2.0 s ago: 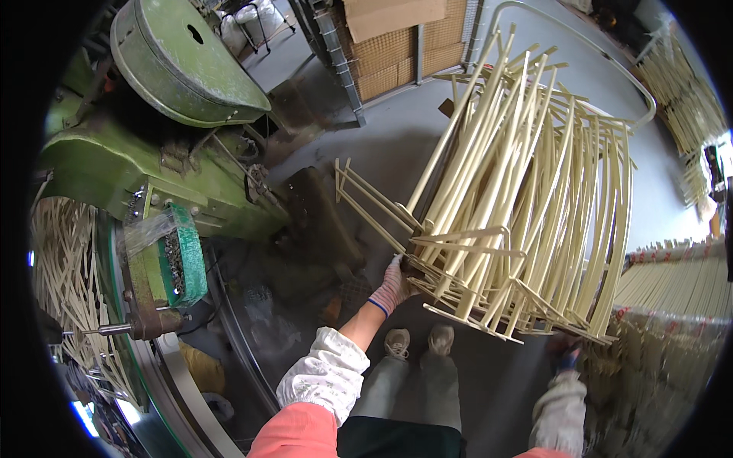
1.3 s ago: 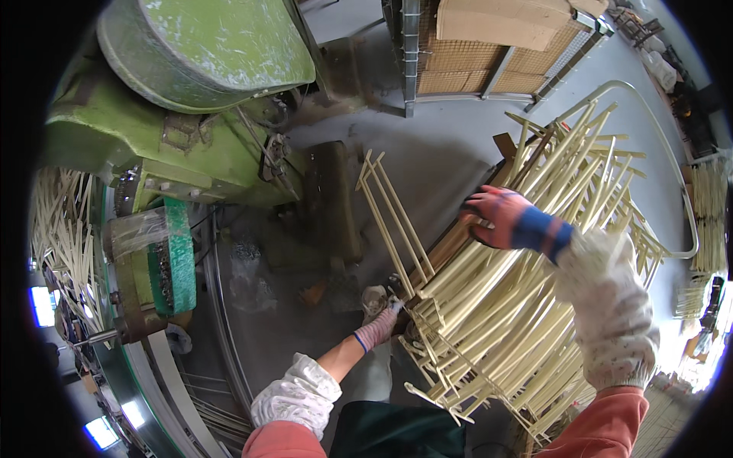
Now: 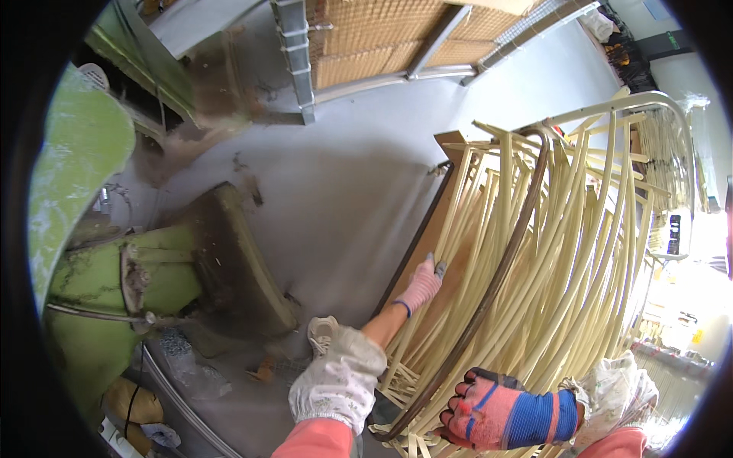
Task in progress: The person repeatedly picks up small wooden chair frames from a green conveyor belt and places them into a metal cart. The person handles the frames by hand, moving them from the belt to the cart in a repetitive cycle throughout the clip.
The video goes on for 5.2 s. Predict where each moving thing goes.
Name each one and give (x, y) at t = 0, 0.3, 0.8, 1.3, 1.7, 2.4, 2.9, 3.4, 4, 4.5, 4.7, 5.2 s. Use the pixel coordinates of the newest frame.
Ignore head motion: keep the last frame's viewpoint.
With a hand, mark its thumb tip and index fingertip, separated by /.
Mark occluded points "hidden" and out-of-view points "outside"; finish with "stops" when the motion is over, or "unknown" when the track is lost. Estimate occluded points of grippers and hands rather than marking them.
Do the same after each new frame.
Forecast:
metal cart loaded with chair frames: (538, 275) (538, 271) (621, 285) hidden (640, 420) (577, 368) (591, 399) (568, 457) (552, 422) (558, 400) (538, 435) (538, 435)
single pale wooden chair frame: (441, 258) (443, 251) (440, 243) (433, 256) (570, 315) (521, 264) (551, 325) (545, 332) (545, 332) (545, 332) hidden hidden
left hand: (441, 258)/(431, 250) (446, 252)/(433, 248) (433, 254)/(428, 243) (406, 301)/(395, 291) outside/(386, 424) (330, 409)/(334, 399) outside/(330, 436) outside/(483, 457) outside/(440, 450) outside/(441, 456) outside unknown
right hand: (447, 431)/(461, 417) (444, 436)/(449, 425) (444, 419)/(447, 408) (549, 451)/(554, 437) (587, 419)/(590, 413) (531, 402)/(543, 386) (558, 391)/(551, 383) (544, 441)/(551, 429) (480, 412)/(482, 407) (463, 392)/(465, 387) (441, 421)/(442, 414) outside

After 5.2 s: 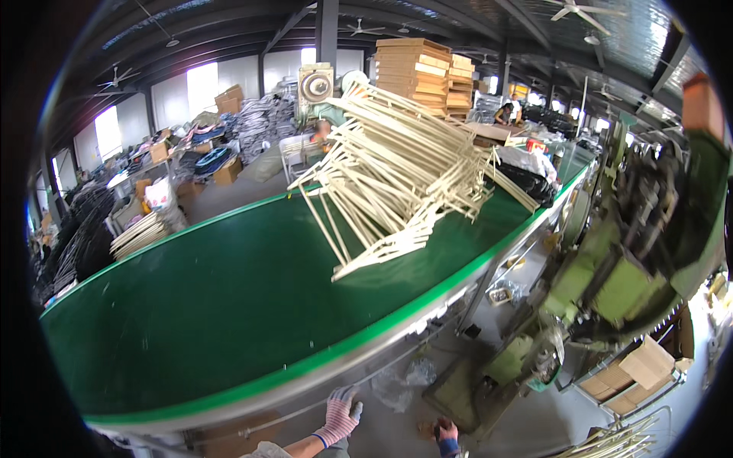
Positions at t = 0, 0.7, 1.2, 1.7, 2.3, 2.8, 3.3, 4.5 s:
single pale wooden chair frame: (329, 223) (329, 223) (330, 221) (313, 232) (304, 245) (294, 216) stops
small bunch of pale wooden chair frames: hidden hidden hidden hidden (399, 116) (401, 115) (392, 121) (217, 201)
left hand: (361, 406)/(358, 390) (342, 261)/(331, 249) (361, 228)/(364, 229) (344, 240)/(345, 243) (339, 263)/(336, 262) (393, 149)/(379, 149) (407, 129)/(404, 140) (227, 212)/(221, 207)
right hand: (434, 422)/(437, 417) (381, 234)/(390, 220) (386, 230)/(395, 232) (376, 242)/(385, 237) (412, 144)/(428, 127) (429, 128)/(442, 131) (427, 132)/(437, 133) (268, 203)/(278, 195)

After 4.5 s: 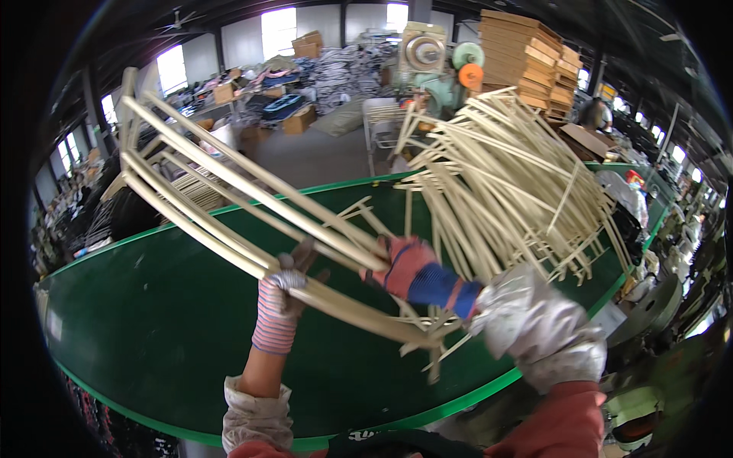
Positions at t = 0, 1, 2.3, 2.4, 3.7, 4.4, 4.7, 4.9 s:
single pale wooden chair frame: (384, 235) (380, 255) (283, 317) (276, 316) outside hidden hidden hidden
small bunch of pale wooden chair frames: (281, 252) (267, 332) (268, 328) (264, 327) outside hidden hidden hidden
left hand: (300, 284)/(289, 270) (258, 343)/(247, 327) (287, 333)/(282, 328) (279, 337)/(272, 327) outside unknown
right hand: (369, 275)/(385, 255) (395, 303)/(402, 294) (314, 328)/(317, 330) (309, 330)/(312, 328) outside unknown

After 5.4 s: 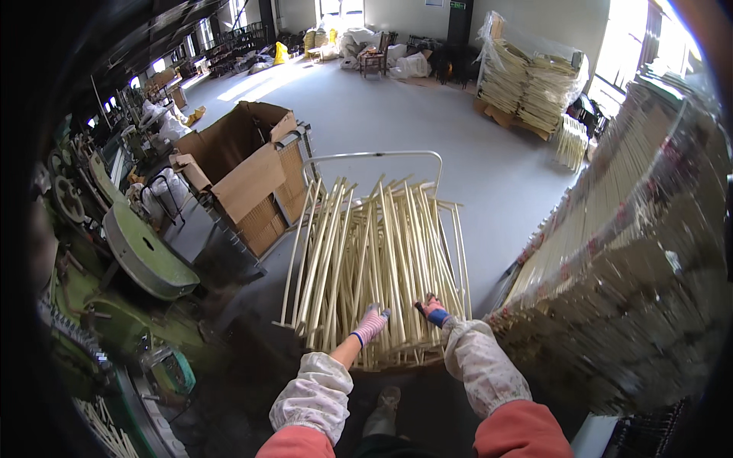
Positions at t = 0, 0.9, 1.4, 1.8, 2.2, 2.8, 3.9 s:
left hand: (383, 303)/(378, 302) outside unknown
right hand: (412, 303)/(432, 293) (237, 429)/(230, 418) unknown

